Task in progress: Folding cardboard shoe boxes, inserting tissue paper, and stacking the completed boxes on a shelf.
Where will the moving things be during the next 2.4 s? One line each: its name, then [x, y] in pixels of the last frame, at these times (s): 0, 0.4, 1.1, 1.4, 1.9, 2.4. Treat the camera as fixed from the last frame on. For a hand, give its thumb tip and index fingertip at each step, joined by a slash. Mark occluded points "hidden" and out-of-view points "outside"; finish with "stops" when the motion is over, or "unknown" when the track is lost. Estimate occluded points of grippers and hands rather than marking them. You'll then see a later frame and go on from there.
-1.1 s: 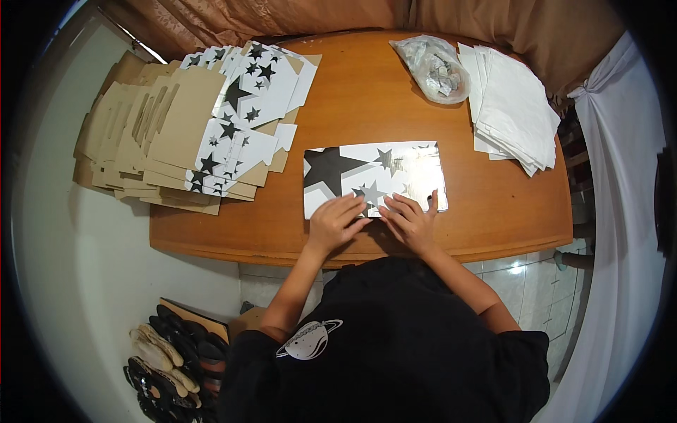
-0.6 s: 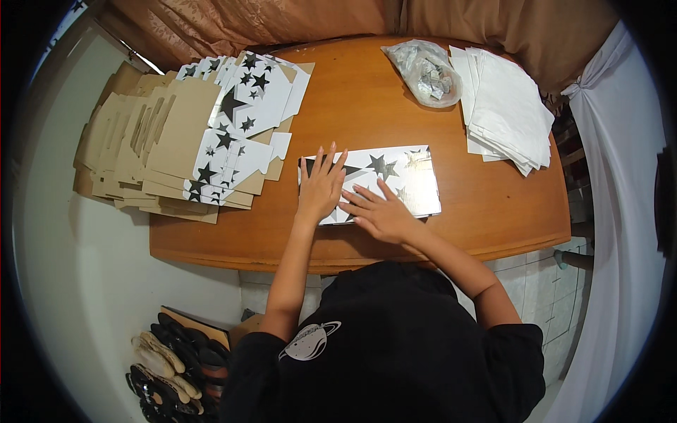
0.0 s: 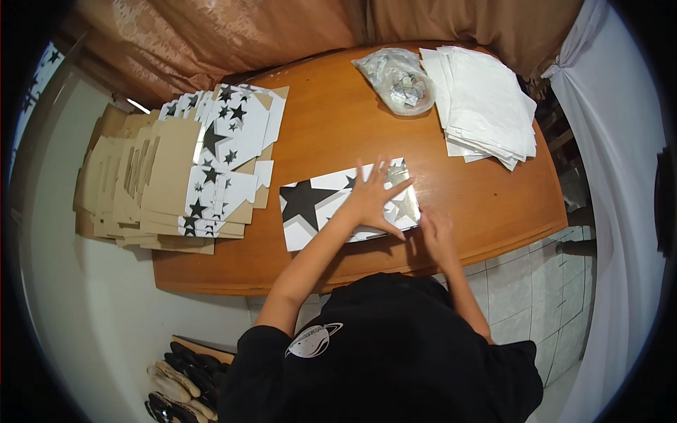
white shoe box with black stars: [350, 204] [353, 202] [356, 215] [330, 240] [185, 184] hidden
left hand: [400, 241]/[412, 181] [407, 236]/[411, 197] [382, 252]/[415, 192] [365, 288]/[356, 191] [255, 277]/[218, 237] [58, 256]/[37, 259]
right hand: [422, 220]/[422, 208] [414, 239]/[418, 217] [420, 235]/[412, 207] [408, 226]/[361, 198] [304, 190]/[259, 146] [77, 183]/[34, 146]

